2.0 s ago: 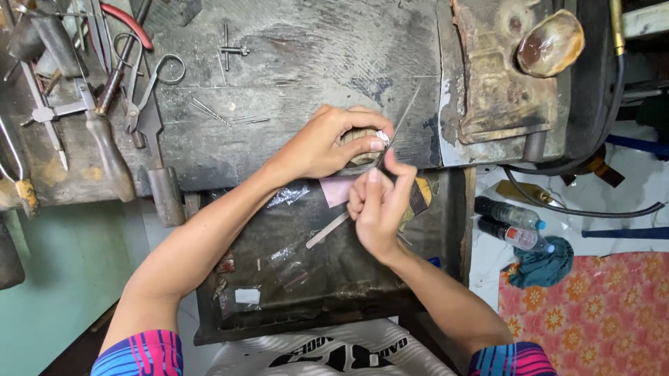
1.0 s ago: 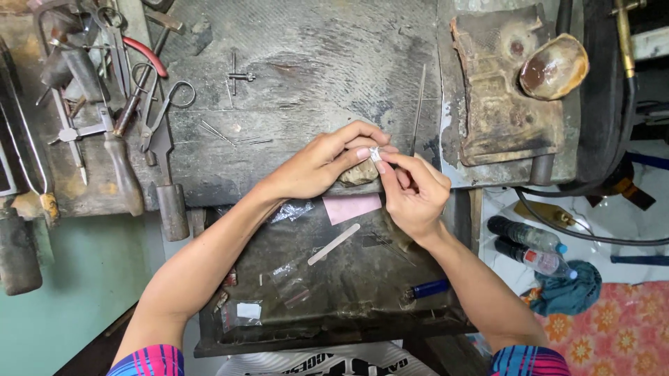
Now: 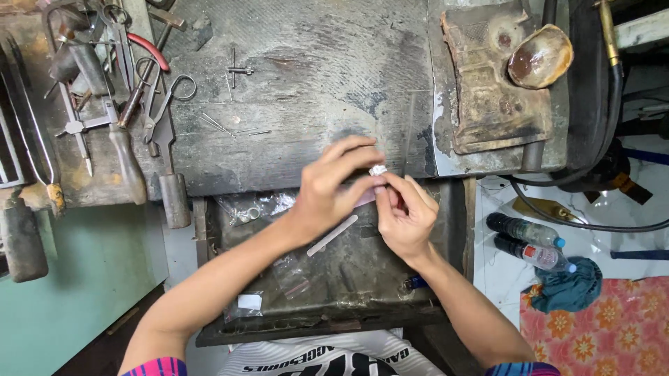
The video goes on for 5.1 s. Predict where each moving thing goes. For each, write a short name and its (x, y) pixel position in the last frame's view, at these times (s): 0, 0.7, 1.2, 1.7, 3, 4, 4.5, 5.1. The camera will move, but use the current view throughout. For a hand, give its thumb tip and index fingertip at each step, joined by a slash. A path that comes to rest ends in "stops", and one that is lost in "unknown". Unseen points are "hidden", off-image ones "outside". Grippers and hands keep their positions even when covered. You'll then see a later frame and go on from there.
thin metal needle file: (394, 148) (384, 190) (376, 191) (373, 189) (378, 176) (375, 192) (376, 161) (378, 179)
left hand: (383, 180)/(382, 158) (383, 166)/(378, 164) (378, 170)/(372, 166) (383, 167)/(370, 168) (376, 167)/(368, 178) stops
right hand: (378, 182)/(379, 175) (385, 226)/(388, 201) (375, 228)/(376, 204) (371, 224)/(374, 200) (376, 217)/(366, 204) (372, 230)/(362, 226) (384, 201)/(374, 196) (381, 219)/(369, 214)

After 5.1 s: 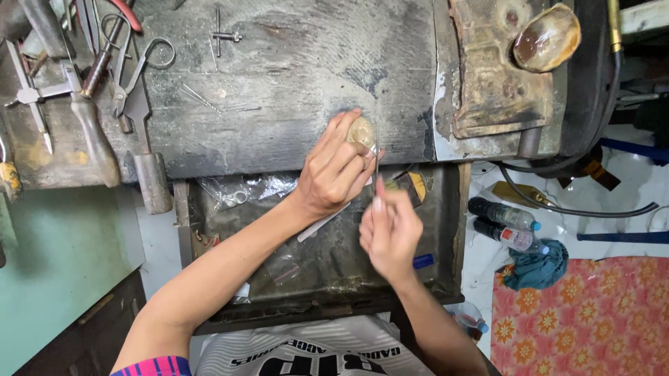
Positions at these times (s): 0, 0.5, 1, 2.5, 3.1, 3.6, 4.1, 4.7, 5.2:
thin metal needle file: (376, 162) (375, 165) (380, 150) (377, 158) (376, 169) (377, 144) (373, 166) (372, 172) (372, 176)
right hand: (378, 203)/(366, 199) (371, 206)/(361, 197) (371, 195)/(364, 186) (385, 203)/(376, 201) (385, 212)/(376, 204) (380, 188)/(371, 178) (371, 204)/(362, 199) (365, 208)/(353, 206) (370, 212)/(361, 206)

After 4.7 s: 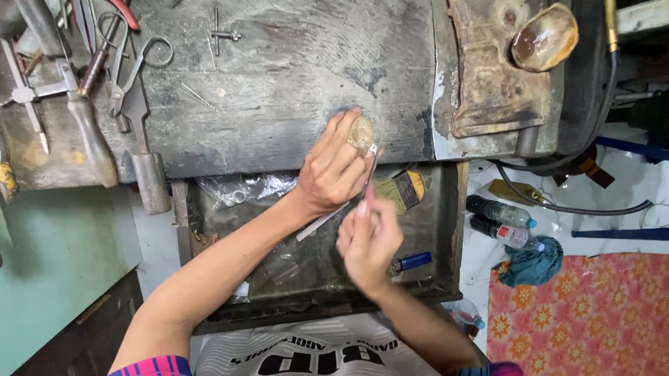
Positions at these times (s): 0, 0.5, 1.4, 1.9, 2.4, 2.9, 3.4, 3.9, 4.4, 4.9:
thin metal needle file: (371, 172) (371, 176) (373, 151) (374, 152) (386, 144) (369, 146) (355, 151) (350, 148) (348, 152) (355, 134)
small silver ring: (373, 148) (373, 149) (371, 151) (371, 151) (364, 102) (358, 118) stops
left hand: (375, 153)/(368, 160) (374, 153)/(366, 162) (377, 151)/(366, 162) (376, 151)/(366, 160) (370, 113)/(355, 119) (354, 118)/(362, 113) (356, 119)/(356, 116) (360, 120)/(358, 122) stops
right hand: (364, 208)/(352, 206) (370, 211)/(361, 206) (377, 195)/(365, 189) (382, 188)/(372, 181) (381, 192)/(389, 160) (365, 195)/(369, 171) (349, 199)/(355, 173) (334, 193)/(340, 174) (335, 191)/(346, 168) (327, 174)/(341, 157)

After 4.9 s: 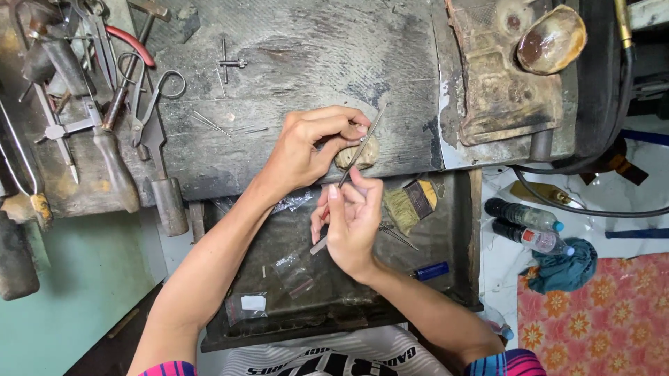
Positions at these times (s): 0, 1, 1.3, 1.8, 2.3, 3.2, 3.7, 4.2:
thin metal needle file: (361, 149) (367, 138) (364, 140) (368, 131) (368, 135) (364, 159) (407, 125) (416, 171)
left hand: (361, 138)/(358, 143) (358, 136)/(358, 141) (359, 133)/(357, 138) (356, 135)/(356, 140) (356, 138)/(355, 142) (360, 132)/(358, 136) (365, 142)/(365, 131) (389, 170)/(389, 166)
right hand: (335, 190)/(348, 172) (347, 182)/(354, 165) (350, 182)/(352, 170) (350, 179)/(356, 166) (356, 185)/(360, 172) (353, 202)/(355, 190) (391, 182)/(403, 156) (400, 221)/(397, 198)

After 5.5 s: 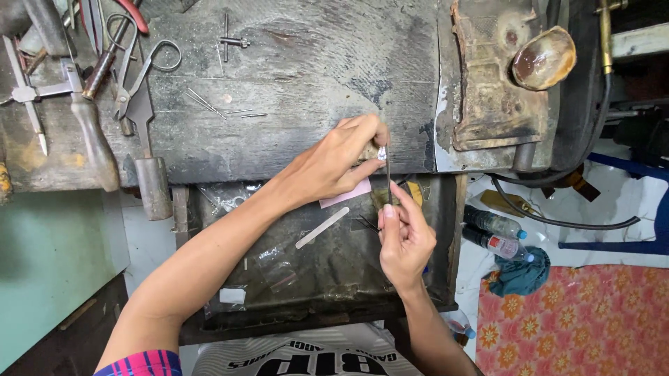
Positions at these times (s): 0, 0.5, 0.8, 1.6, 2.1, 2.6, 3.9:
thin metal needle file: (388, 174) (388, 159) (388, 159) (382, 150) (382, 151) (384, 156) (388, 164)
left hand: (381, 161)/(380, 147) (383, 164)/(370, 134) (381, 165)/(366, 133) stops
right hand: (391, 209)/(393, 186) (395, 191)/(393, 170) (400, 196)/(397, 178) (401, 184)/(392, 168) (402, 171)/(391, 159) (410, 177)/(397, 167) (395, 204)/(394, 182)

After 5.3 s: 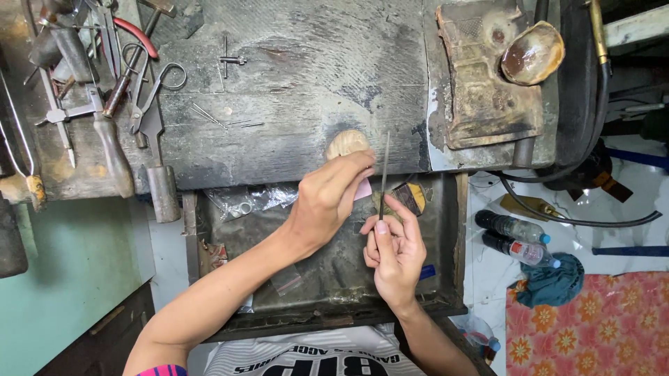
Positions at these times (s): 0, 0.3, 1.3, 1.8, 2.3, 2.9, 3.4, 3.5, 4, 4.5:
thin metal needle file: (384, 178) (376, 180) (370, 184) (374, 164) (366, 189) (374, 178) (373, 163) (374, 155) (374, 174) (372, 155)
left hand: (370, 171)/(379, 162) (368, 167)/(371, 159) (370, 171)/(361, 172) (370, 171)/(360, 175) (367, 174)/(357, 177) (370, 171)/(359, 174) stops
right hand: (383, 225)/(387, 198) (376, 222)/(379, 197) (362, 230)/(371, 202) (364, 216)/(373, 188) (355, 232)/(366, 206) (370, 224)/(374, 198) (378, 209)/(380, 182) (380, 206)/(380, 178) (378, 220)/(378, 195) (382, 193)/(378, 169)

